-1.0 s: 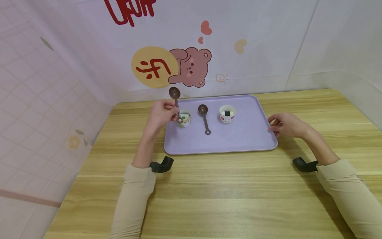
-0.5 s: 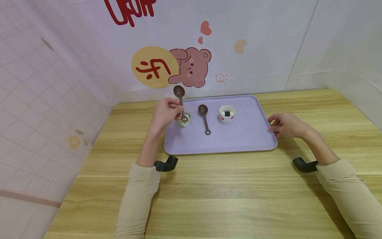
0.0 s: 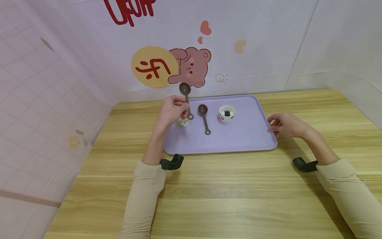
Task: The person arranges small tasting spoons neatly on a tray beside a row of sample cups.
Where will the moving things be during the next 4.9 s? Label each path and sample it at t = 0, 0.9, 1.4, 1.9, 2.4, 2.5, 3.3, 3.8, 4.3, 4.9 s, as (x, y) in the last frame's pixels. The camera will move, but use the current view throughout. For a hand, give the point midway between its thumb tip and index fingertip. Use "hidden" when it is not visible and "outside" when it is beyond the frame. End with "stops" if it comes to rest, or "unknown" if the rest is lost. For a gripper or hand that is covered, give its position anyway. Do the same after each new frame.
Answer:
brown plastic measuring spoon: (187, 100) (202, 99) (211, 100) (219, 100) (224, 100) (225, 100) (235, 101) (241, 103) (246, 105) (249, 108)
left hand: (188, 104) (203, 103) (212, 104) (220, 104) (226, 103) (227, 103) (237, 105) (243, 106) (248, 108) (252, 111)

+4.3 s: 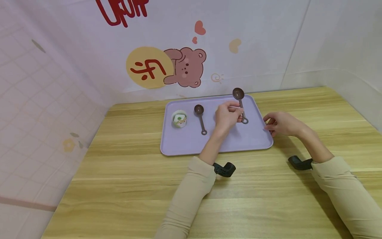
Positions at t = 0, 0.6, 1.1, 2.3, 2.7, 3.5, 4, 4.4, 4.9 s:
brown plastic measuring spoon: (241, 105) (244, 107) (246, 111) (246, 114) stops
left hand: (244, 108) (247, 111) (249, 114) (249, 116) (248, 117) (247, 119) (247, 121) (247, 118) (249, 115)

